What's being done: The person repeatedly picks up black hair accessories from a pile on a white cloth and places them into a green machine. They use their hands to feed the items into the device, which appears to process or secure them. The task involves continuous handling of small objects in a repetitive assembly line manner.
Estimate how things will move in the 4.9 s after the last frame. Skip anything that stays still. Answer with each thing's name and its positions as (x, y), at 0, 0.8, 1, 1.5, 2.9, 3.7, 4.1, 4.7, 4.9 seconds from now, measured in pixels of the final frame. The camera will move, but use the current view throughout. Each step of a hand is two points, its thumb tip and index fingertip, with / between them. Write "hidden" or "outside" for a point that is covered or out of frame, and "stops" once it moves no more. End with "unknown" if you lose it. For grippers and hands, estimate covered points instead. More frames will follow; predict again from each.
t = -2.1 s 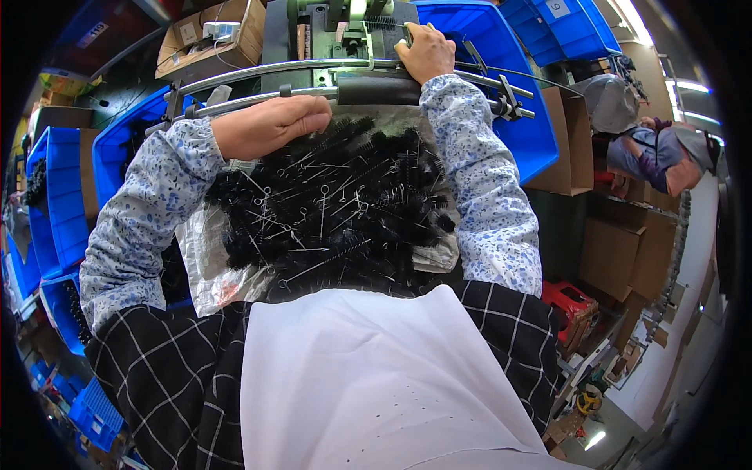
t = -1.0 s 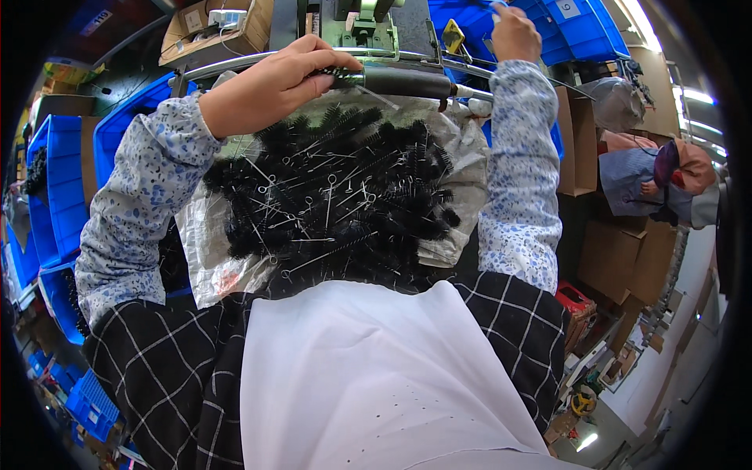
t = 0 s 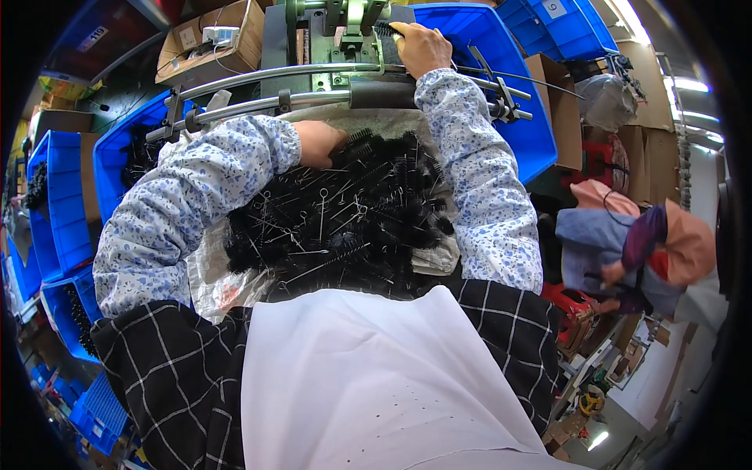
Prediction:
black bristle wire brush: (388, 29) (355, 27) (356, 29) (420, 30) hidden hidden hidden hidden hidden
black bristle wire brush: (348, 143) (328, 133) (320, 119) (348, 96) (381, 22) (363, 27) (396, 29) hidden hidden
black bristle wire brush: hidden hidden hidden hidden (341, 138) (324, 97) (337, 96) (363, 59) (386, 28)
sliding machine carriage with black grip: (389, 92) (347, 91) (347, 93) (389, 95) (389, 95) (358, 91) (386, 93) stops
left hand: (326, 167)/(336, 147) (321, 142)/(329, 119) (315, 130)/(331, 113) (332, 100)/(347, 83) (330, 151)/(338, 129) (322, 104)/(335, 87) (327, 100)/(333, 81) (327, 92)/(334, 66) (311, 146)/(326, 126)
right hand: (399, 36)/(394, 25) (369, 39)/(377, 34) (373, 42)/(382, 37) (440, 33)/(436, 23) (395, 34)/(395, 19) (378, 40)/(388, 35) (423, 32)/(420, 27) (371, 65)/(366, 49) (399, 36)/(394, 24)

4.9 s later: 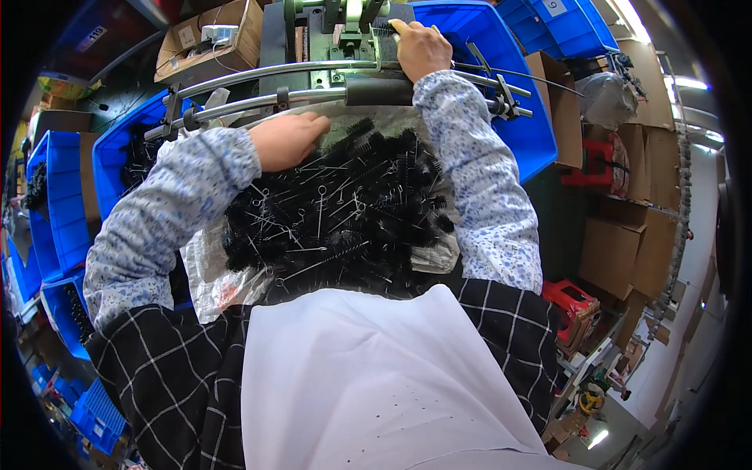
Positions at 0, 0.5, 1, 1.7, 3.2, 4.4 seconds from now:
black bristle wire brush: hidden (318, 154) (297, 119) (294, 87) (378, 25) (356, 24)
black bristle wire brush: hidden hidden hidden hidden (279, 161) (300, 99)
sliding machine carriage with black grip: (387, 90) (387, 90) (384, 92) (366, 89) (380, 91) (347, 88)
left hand: (311, 145)/(326, 125) (305, 166)/(315, 151) (301, 134)/(308, 117) (293, 104)/(304, 86) (263, 181)/(275, 154) (307, 130)/(307, 94)
right hand: (398, 35)/(393, 22) (393, 31)/(387, 20) (402, 42)/(411, 27) (388, 39)/(396, 34) (395, 31)/(389, 20) (368, 36)/(376, 32)

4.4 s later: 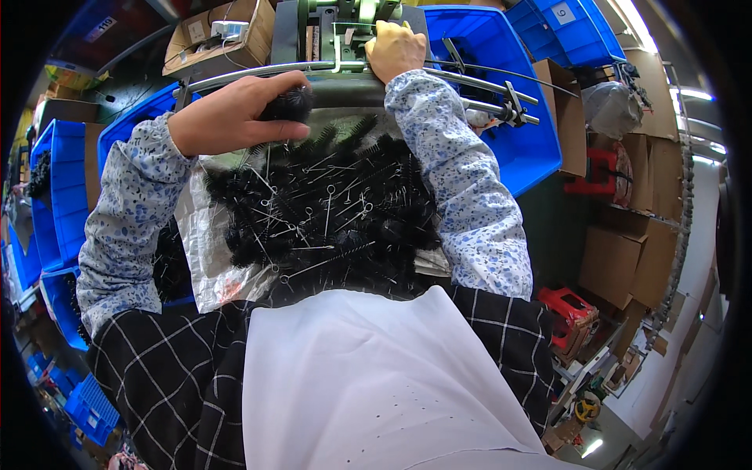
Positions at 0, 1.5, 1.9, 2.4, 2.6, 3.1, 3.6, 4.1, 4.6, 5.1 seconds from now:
black bristle wire brush: (296, 103) (402, 31) (391, 26) (394, 30) (380, 31) (383, 32) (460, 24) hidden hidden hidden
black bristle wire brush: (275, 110) (277, 95) (278, 101) (267, 93) (272, 88) (290, 83) (332, 97) (405, 33) (392, 30) (392, 28)
black bristle wire brush: hidden hidden hidden hidden hidden hidden hidden hidden (377, 173) (362, 146)
sliding machine carriage with black grip: (348, 90) (386, 97) (386, 97) (386, 97) (371, 97) (372, 94) (391, 98) stops
left hand: (302, 134)/(303, 98) (306, 119)/(307, 82) (307, 122)/(307, 89) (290, 106)/(294, 89) (290, 99)/(296, 84) (284, 87)/(295, 72) (322, 104)/(342, 80) (375, 115)/(397, 77) (367, 187)/(386, 172) (358, 166)/(362, 143)
right hand: (370, 38)/(379, 34) (414, 35)/(408, 24) (403, 30)/(402, 19) (407, 44)/(417, 29) (398, 45)/(405, 36) (400, 43)/(406, 38) (467, 27)/(467, 24) (408, 47)/(407, 31) (403, 36)/(398, 26) (409, 45)/(419, 29)

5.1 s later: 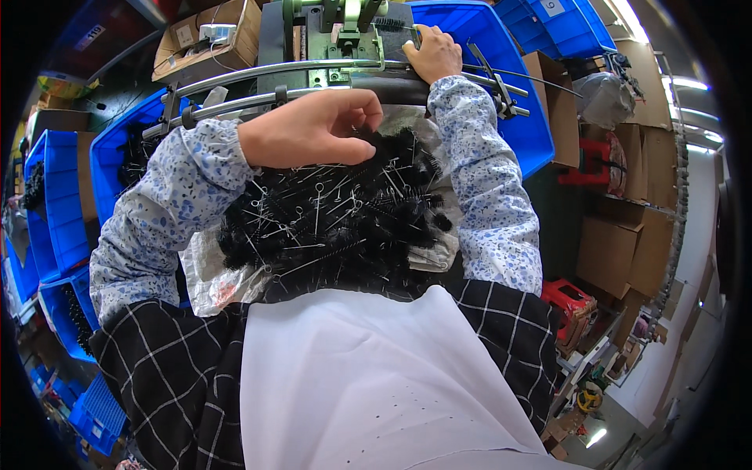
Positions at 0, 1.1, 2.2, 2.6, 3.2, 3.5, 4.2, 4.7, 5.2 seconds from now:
black bristle wire brush: (369, 139) (366, 95) (388, 25) (393, 23) (381, 25) (351, 24) (428, 30) hidden hidden
black bristle wire brush: hidden hidden hidden (383, 215) (371, 211) (372, 214) (353, 158) (363, 80) (397, 27)
sliding machine carriage with black grip: (389, 89) (397, 89) (397, 89) (397, 89) (376, 89) (336, 88) (405, 91) stops
left hand: (365, 158)/(369, 136) (344, 96)/(366, 68) (359, 245)/(387, 220) (358, 228)/(385, 213) (358, 218)/(382, 215) (354, 218)/(382, 217) (335, 168)/(350, 158) (367, 97)/(381, 70) (342, 200)/(356, 180)
right hand: (409, 41)/(418, 26) (423, 29)/(421, 29) (406, 33)/(401, 22) (407, 30)/(397, 20) (397, 41)/(404, 30) (367, 36)/(374, 32) (443, 28)/(440, 26) (384, 88)/(366, 74) (413, 36)/(407, 22)

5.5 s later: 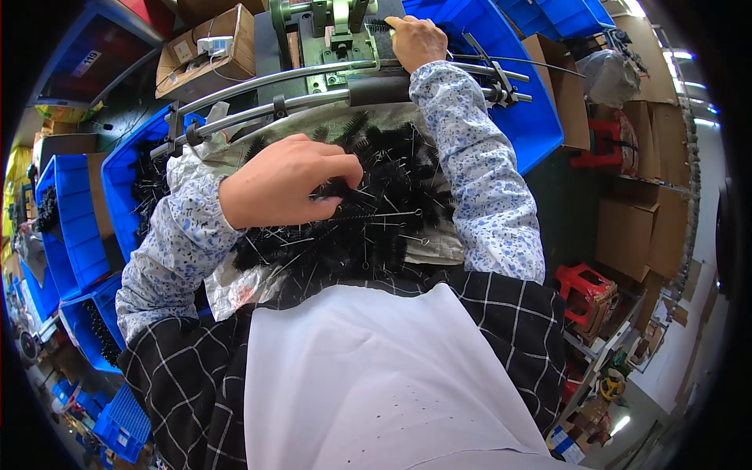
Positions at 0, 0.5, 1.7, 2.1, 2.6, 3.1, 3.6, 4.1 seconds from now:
black bristle wire brush: (337, 188) (335, 170) (350, 121) (336, 77) (381, 24) (373, 23) (375, 23) (348, 26)
black bristle wire brush: hidden hidden hidden hidden (331, 194) (335, 165) (319, 143) (329, 127)
sliding machine carriage with black grip: (387, 88) (387, 88) (387, 88) (387, 88) (387, 88) (387, 88) (378, 89) (348, 90)
left hand: (330, 201)/(348, 183) (326, 189)/(344, 167) (336, 133)/(349, 114) (344, 94)/(353, 59) (332, 211)/(344, 187) (338, 189)/(349, 143) (330, 162)/(321, 121) (321, 133)/(329, 104)
right hand: (395, 30)/(389, 18) (392, 34)/(396, 14) (421, 21)/(425, 21) (356, 84)/(341, 73) (395, 28)/(387, 19) (391, 27)/(382, 18) (396, 38)/(401, 24) (369, 35)/(376, 29)

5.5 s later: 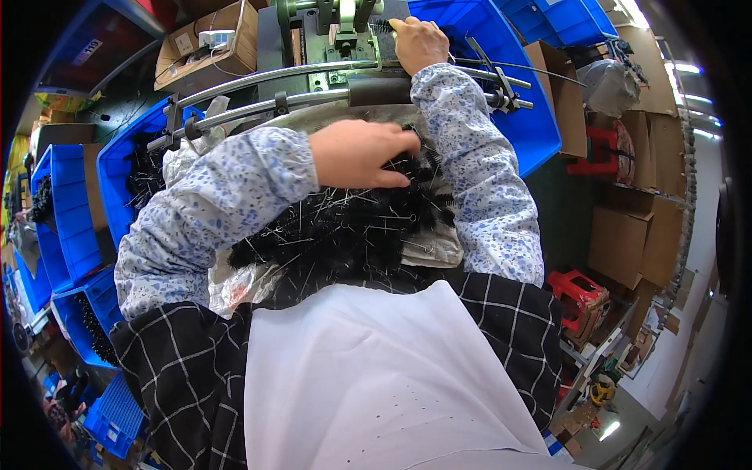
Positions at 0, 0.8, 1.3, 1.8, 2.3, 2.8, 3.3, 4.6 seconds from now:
black bristle wire brush: (383, 27) (382, 22) (345, 24) (389, 21) hidden hidden hidden hidden
black bristle wire brush: (405, 162) (349, 137) (353, 128) (341, 94) (343, 67) (374, 23) (372, 24) (380, 23)
black bristle wire brush: hidden hidden hidden hidden hidden (375, 156) (371, 155) (331, 108)
left hand: (395, 180)/(405, 148) (347, 157)/(354, 136) (347, 143)/(359, 117) (326, 105)/(348, 88) (347, 74)/(359, 52) (367, 171)/(383, 146) (364, 165)/(371, 147) (315, 106)/(325, 96)
right hand: (398, 31)/(394, 21) (401, 38)/(409, 20) (359, 36)/(367, 28) (406, 25)/(406, 23) (361, 82)/(355, 74) (391, 29)/(386, 19) (386, 30)/(383, 21) (402, 28)/(413, 18)

